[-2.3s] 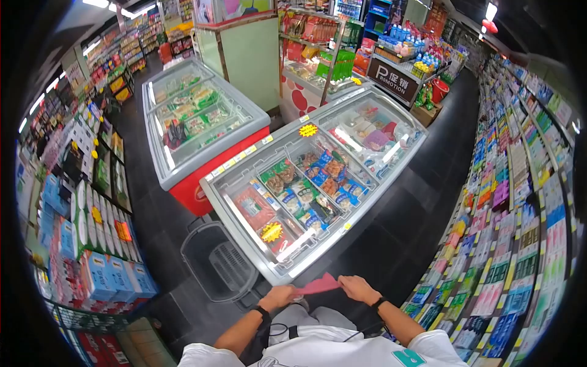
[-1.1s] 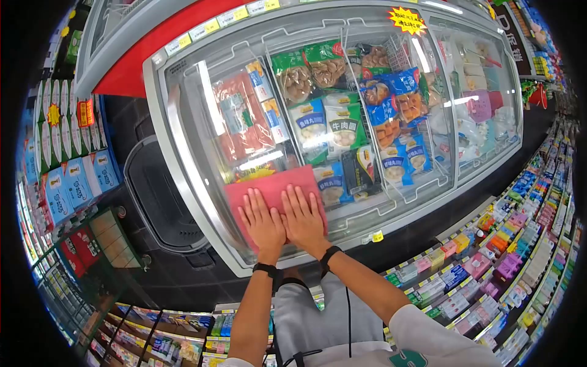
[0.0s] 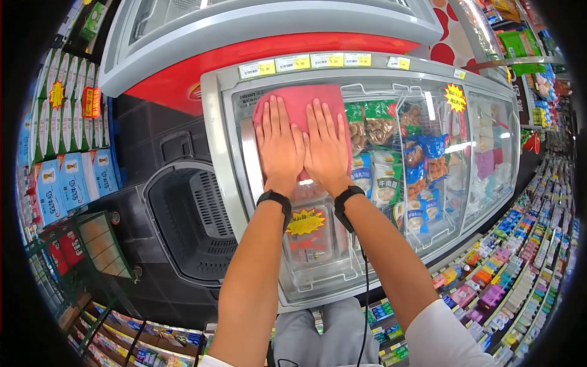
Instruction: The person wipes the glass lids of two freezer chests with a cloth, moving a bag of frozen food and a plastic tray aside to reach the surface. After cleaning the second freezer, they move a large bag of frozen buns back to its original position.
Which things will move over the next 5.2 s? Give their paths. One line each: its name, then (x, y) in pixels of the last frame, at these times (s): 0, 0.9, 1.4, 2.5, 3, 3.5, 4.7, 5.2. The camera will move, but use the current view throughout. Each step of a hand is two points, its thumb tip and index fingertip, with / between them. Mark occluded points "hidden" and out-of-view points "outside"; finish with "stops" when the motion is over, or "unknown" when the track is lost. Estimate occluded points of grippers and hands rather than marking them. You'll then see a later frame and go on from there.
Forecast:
pink cleaning cloth: (302, 130) (301, 108) (396, 109) (440, 187) (456, 175) (462, 148) (312, 172) (328, 231)
left hand: (296, 127)/(279, 100) (281, 103)/(275, 77) (384, 105)/(374, 83) (442, 191)/(445, 170) (455, 178)/(459, 159) (467, 150)/(468, 132) (304, 171)/(288, 146) (322, 236)/(303, 218)

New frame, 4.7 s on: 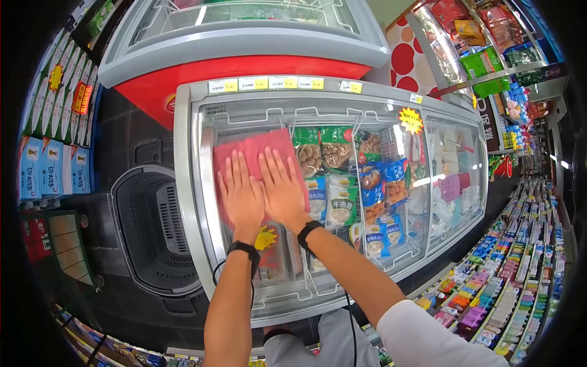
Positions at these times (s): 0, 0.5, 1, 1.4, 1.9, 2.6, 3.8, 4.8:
pink cleaning cloth: (260, 179) (276, 240) (407, 195) (428, 220) (420, 239) (317, 268) (324, 265) (440, 228)
left hand: (253, 178)/(240, 153) (269, 244)/(251, 225) (403, 196)/(399, 177) (425, 221)/(429, 205) (421, 240)/(426, 225) (317, 274)/(319, 253) (322, 270)/(310, 254) (438, 230)/(442, 216)
right hand: (259, 182)/(264, 153) (276, 249)/(273, 224) (410, 202)/(411, 186) (428, 225)/(434, 213) (417, 242)/(426, 233) (316, 274)/(326, 256) (324, 276)/(321, 258) (439, 234)/(445, 225)

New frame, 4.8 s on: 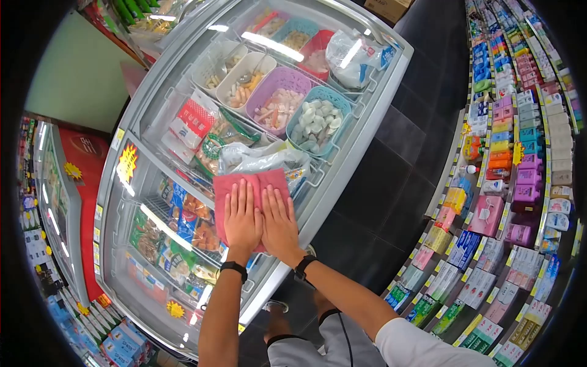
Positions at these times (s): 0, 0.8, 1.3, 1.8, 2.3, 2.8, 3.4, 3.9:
pink cleaning cloth: (252, 208) (234, 168) (185, 126) (161, 113) (151, 111) (173, 79) (281, 7) (311, 31)
left hand: (257, 210)/(248, 185) (240, 171)/(240, 143) (185, 125)/(183, 104) (162, 109)/(156, 96) (149, 113)/(140, 105) (174, 82)/(157, 84) (282, 0)/outside (315, 30)/(308, 15)
right hand: (259, 216)/(264, 191) (239, 182)/(249, 159) (188, 135)/(197, 113) (163, 118)/(169, 97) (154, 112)/(150, 95) (179, 72)/(171, 63) (287, 3)/outside (318, 35)/(326, 22)

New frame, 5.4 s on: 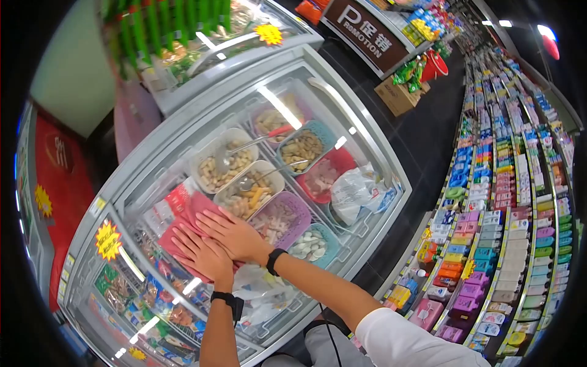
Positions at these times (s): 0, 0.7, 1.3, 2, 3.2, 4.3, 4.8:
pink cleaning cloth: (200, 236) (351, 150) (368, 193) (380, 196) (325, 256) (252, 323) (306, 265)
left hand: (205, 236)/(183, 223) (351, 150)/(348, 130) (372, 196)/(381, 181) (382, 193)/(384, 176) (327, 261)/(338, 241) (258, 325)/(240, 327) (313, 260)/(289, 267)
right hand: (211, 242)/(199, 221) (359, 157)/(365, 142) (368, 204)/(381, 191) (380, 198)/(393, 195) (321, 266)/(337, 255) (261, 331)/(240, 326) (310, 266)/(295, 258)

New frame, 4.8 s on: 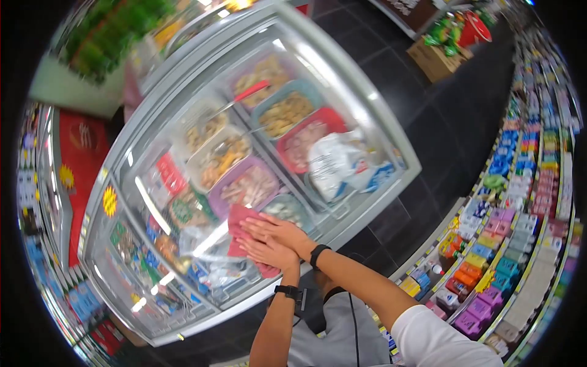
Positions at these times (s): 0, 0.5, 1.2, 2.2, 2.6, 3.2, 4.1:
pink cleaning cloth: (258, 239) (350, 187) (371, 192) (471, 101) (490, 81) hidden hidden
left hand: (265, 236)/(241, 238) (360, 190)/(341, 173) (354, 188)/(352, 181) unknown
right hand: (263, 241)/(243, 229) (359, 199)/(362, 175) (387, 178)/(381, 177) unknown

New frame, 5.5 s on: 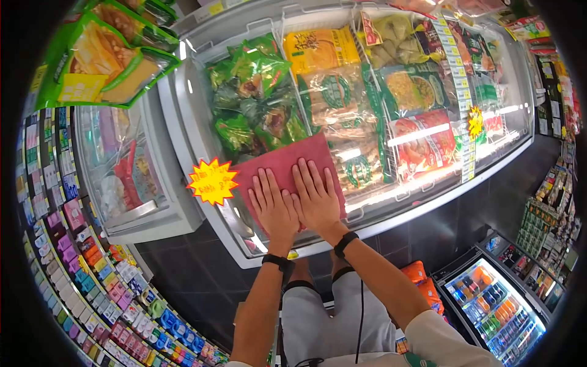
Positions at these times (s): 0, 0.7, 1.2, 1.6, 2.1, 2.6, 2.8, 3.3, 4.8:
pink cleaning cloth: (289, 185) (254, 127) (245, 91) (244, 72) (247, 63) (250, 62) (249, 55) (249, 57) (221, 47)
left hand: (288, 193)/(266, 172) (251, 137)/(224, 121) (241, 93)/(212, 83) (239, 72)/(213, 60) (238, 60)/(215, 48) (241, 61)/(223, 49) (242, 57)/(224, 44) (240, 49)/(218, 36) (214, 51)/(199, 54)

